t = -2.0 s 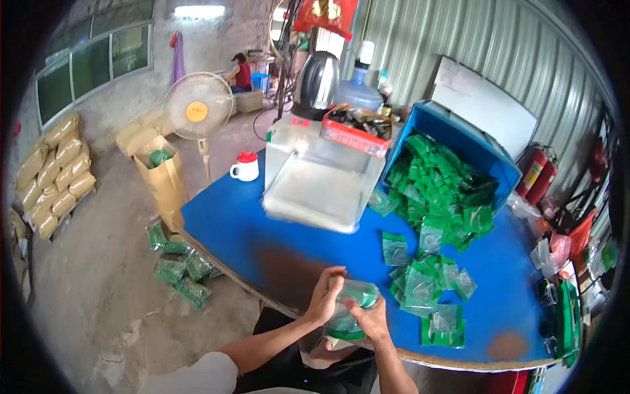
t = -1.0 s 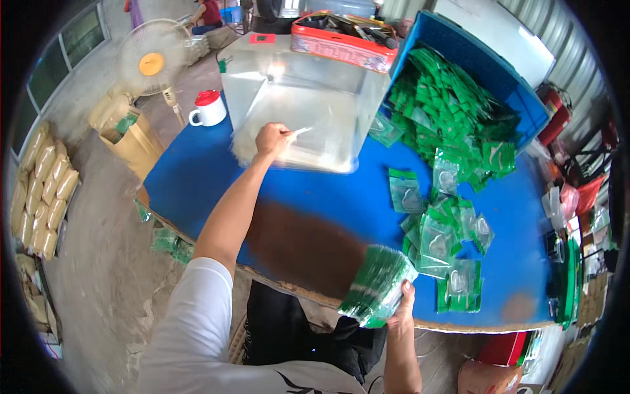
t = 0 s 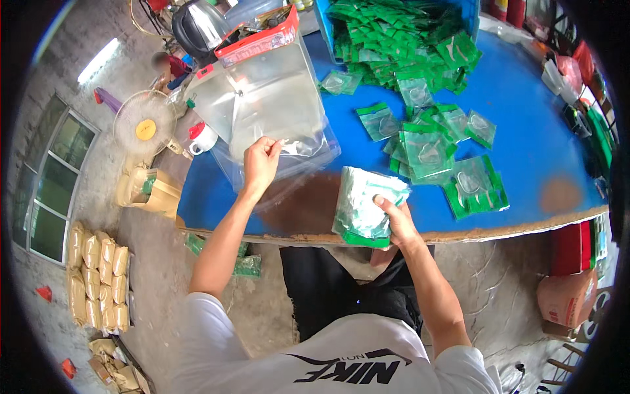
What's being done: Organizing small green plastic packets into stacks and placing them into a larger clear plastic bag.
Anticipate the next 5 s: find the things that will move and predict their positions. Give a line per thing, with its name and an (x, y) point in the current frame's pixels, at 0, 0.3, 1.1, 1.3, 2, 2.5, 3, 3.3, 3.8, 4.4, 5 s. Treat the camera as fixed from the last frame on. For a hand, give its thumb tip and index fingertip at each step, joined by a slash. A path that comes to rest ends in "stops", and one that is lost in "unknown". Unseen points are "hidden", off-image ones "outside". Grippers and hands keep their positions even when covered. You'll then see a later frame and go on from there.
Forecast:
stack of green packets: (368, 207) (344, 219) (374, 207) (374, 212) (337, 249) (336, 222) (329, 198) (320, 197) (313, 203) (302, 192) (326, 185)
large clear plastic bag: (280, 153) (300, 180) (358, 204) (366, 209) (352, 230) (354, 213) (341, 206) (343, 206) (337, 215) (323, 211) (332, 212)
left hand: (282, 142)/(276, 148) (306, 162)/(302, 171) (283, 164)/(273, 153) (268, 140)/(261, 130) (429, 197)/(429, 190) (281, 200)/(314, 194) (288, 196)/(300, 196) (284, 200)/(297, 196) (287, 213)/(292, 206) (251, 199)/(235, 189) (325, 184)/(328, 162)
right hand: (376, 198)/(376, 183) (344, 199)/(337, 198) (375, 188)/(372, 184) (368, 198)/(367, 188) (319, 228)/(320, 198) (332, 198)/(327, 206) (382, 180)/(337, 176) (348, 183)/(313, 190) (339, 193)/(335, 207) (331, 182)/(333, 195) (328, 219)/(323, 212)

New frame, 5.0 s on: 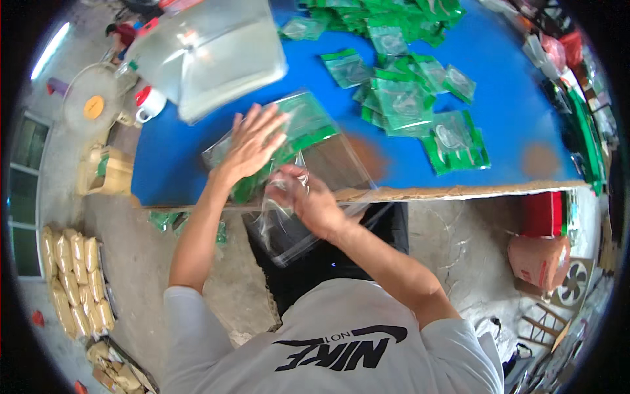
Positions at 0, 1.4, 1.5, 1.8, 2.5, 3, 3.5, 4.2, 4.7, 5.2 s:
stack of green packets: (281, 140) (187, 158) stops
large clear plastic bag: (290, 169) (197, 175) stops
stack of green packets: hidden (295, 190) (295, 193) (300, 195) (287, 207) (298, 211) (297, 210) (304, 206) (298, 209) (290, 214)
left hand: (280, 139)/(282, 114) (300, 211)/(304, 204) (303, 211)/(307, 205) (306, 213)/(304, 205) (299, 226)/(297, 214) (305, 234)/(303, 218) (309, 228)/(306, 213) (311, 227)/(311, 210) (308, 228)/(308, 210) (298, 236)/(295, 218)
right hand: (287, 179)/(280, 171) (342, 182)/(338, 151) (340, 192)/(333, 164) (343, 128)/(350, 105) (334, 160)/(336, 132) (328, 165)/(335, 128) (322, 194)/(316, 184) (354, 189)/(350, 161) (344, 212)/(334, 186) (343, 165)/(343, 143)

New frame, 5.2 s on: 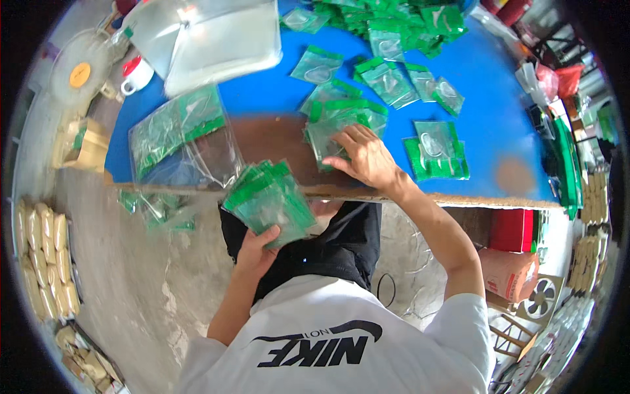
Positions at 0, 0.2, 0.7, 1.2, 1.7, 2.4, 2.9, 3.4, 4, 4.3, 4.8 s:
stack of green packets: (270, 203) (258, 200) (253, 203) (284, 198) (288, 197) (282, 196) (265, 194) (275, 199) (285, 193) (275, 195) (279, 199)
small green packet: (317, 65) (317, 65) (317, 65) (317, 65) (317, 65) (317, 65) (288, 114) hidden hidden hidden hidden
left hand: (276, 227)/(275, 207) (267, 224)/(266, 204) (255, 232)/(256, 209) (285, 228)/(285, 205) (295, 223)/(295, 202) (286, 223)/(288, 202) (274, 223)/(274, 202) (273, 232)/(280, 210) (282, 223)/(290, 203) (273, 226)/(290, 196) (268, 228)/(278, 207)
right hand: (330, 161)/(333, 139) (326, 197)/(317, 175) (325, 212)/(312, 176) (334, 163)/(336, 147) (347, 167)/(356, 135) (320, 142)/(323, 125) (306, 144)/(303, 129) (353, 126)/(350, 109) (340, 166)/(325, 153) (350, 129)/(343, 111) (383, 95)/(390, 85)

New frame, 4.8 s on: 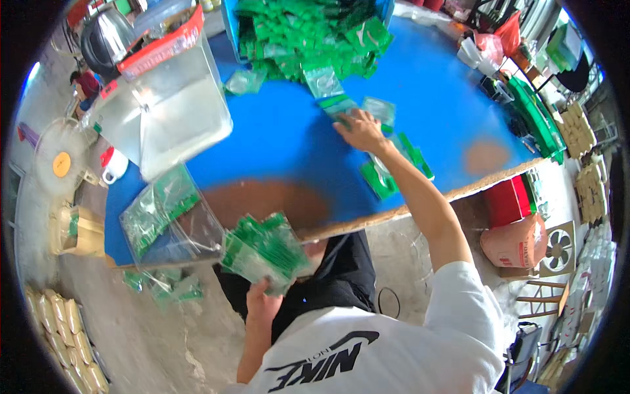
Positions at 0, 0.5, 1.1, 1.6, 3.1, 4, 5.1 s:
stack of green packets: (265, 251) (249, 248) (268, 237) (262, 241) (254, 268) (268, 271) (239, 218)
small green packet: (322, 80) (322, 80) (322, 80) (322, 80) (309, 87) hidden hidden
small green packet: (244, 82) (244, 82) (244, 82) (244, 82) (244, 82) (250, 96) (270, 102)
small green packet: hidden hidden hidden hidden hidden (262, 104) (288, 138)
small green packet: (379, 113) (284, 222) hidden hidden hidden hidden hidden
left hand: (261, 279)/(267, 258) (258, 278)/(256, 254) (267, 274)/(272, 250) (261, 270)/(263, 250) (255, 305)/(253, 272) (263, 308)/(263, 279) (239, 250)/(246, 223)
right hand: (334, 127)/(339, 116) (305, 216)/(282, 201) (350, 177)/(363, 170) (296, 228)/(289, 217) (311, 118)/(312, 100) (265, 116)/(272, 102) (255, 196)/(272, 200)

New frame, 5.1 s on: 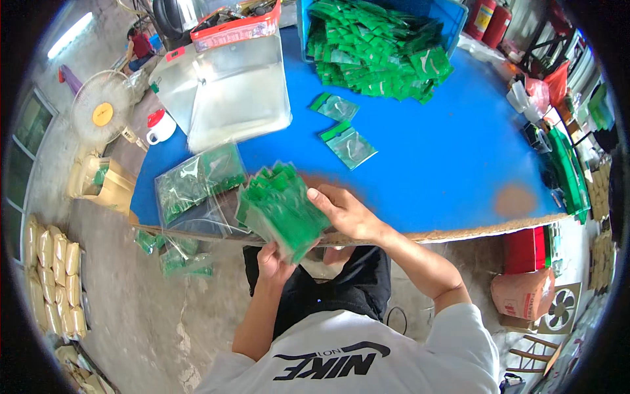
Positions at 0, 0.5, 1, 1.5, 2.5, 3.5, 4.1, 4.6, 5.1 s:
stack of green packets: (200, 181) (200, 181) (200, 181) (200, 181) (200, 181) (200, 181) (210, 186) (211, 192) (209, 199)
large clear plastic bag: (205, 199) (205, 199) (205, 199) (205, 199) (205, 199) (205, 199) (228, 199) (229, 204) (229, 205)
stack of green packets: (282, 210) (297, 192) (296, 184) (317, 188) (304, 227) (344, 173) (348, 181) (292, 198) (286, 188)
left hand: (273, 240)/(285, 217) (303, 221)/(274, 167) (306, 212)/(271, 161) (320, 221)/(302, 175) (300, 237)/(285, 204) (211, 243)/(209, 221) (241, 220)/(239, 213) (257, 194)/(253, 184) (269, 186)/(266, 179)
right hand: (308, 193)/(319, 201) (306, 222)/(320, 159) (305, 216)/(316, 170) (322, 221)/(327, 182) (311, 243)/(326, 197) (350, 185)/(379, 159) (360, 191)/(361, 169) (299, 193)/(296, 192) (283, 190)/(283, 180)

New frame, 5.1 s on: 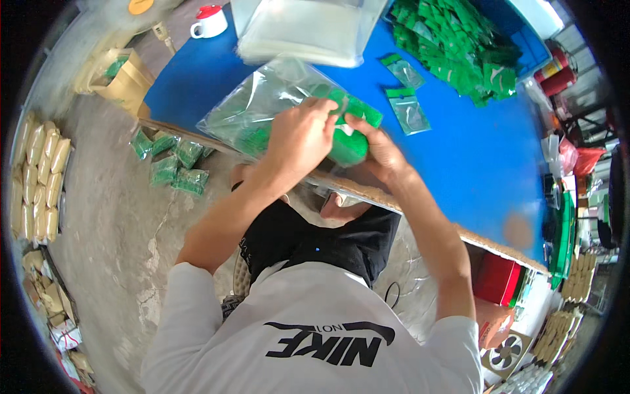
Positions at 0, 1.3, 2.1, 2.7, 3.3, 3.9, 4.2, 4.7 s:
stack of green packets: (258, 106) (284, 110) (278, 101) (260, 83) (240, 87) stops
large clear plastic bag: (278, 120) (321, 130) (315, 139) (296, 108) (281, 93) stops
stack of green packets: (345, 126) (309, 122) (310, 114) (290, 90) hidden hidden hidden hidden
blue crate of green packets: (463, 41) (463, 41) (463, 41) (463, 41) (463, 41) (473, 46) (482, 55) (486, 57)
small green packet: (408, 110) (408, 110) (407, 116) (408, 79) (413, 85) stops
left hand: (335, 117)/(334, 108) (271, 116)/(272, 82) (301, 147)/(316, 115) (295, 138)/(313, 110) (404, 28)/(383, 17) (379, 1)/outside (389, 17)/(375, 11) (395, 77)/(383, 59)
right hand: (345, 127)/(340, 117) (306, 141)/(335, 121) (397, 141)/(404, 131) (394, 98)/(404, 85) (520, 88)/(527, 93) (522, 93)/(529, 94) (528, 116)/(535, 116) (482, 103)/(512, 82)

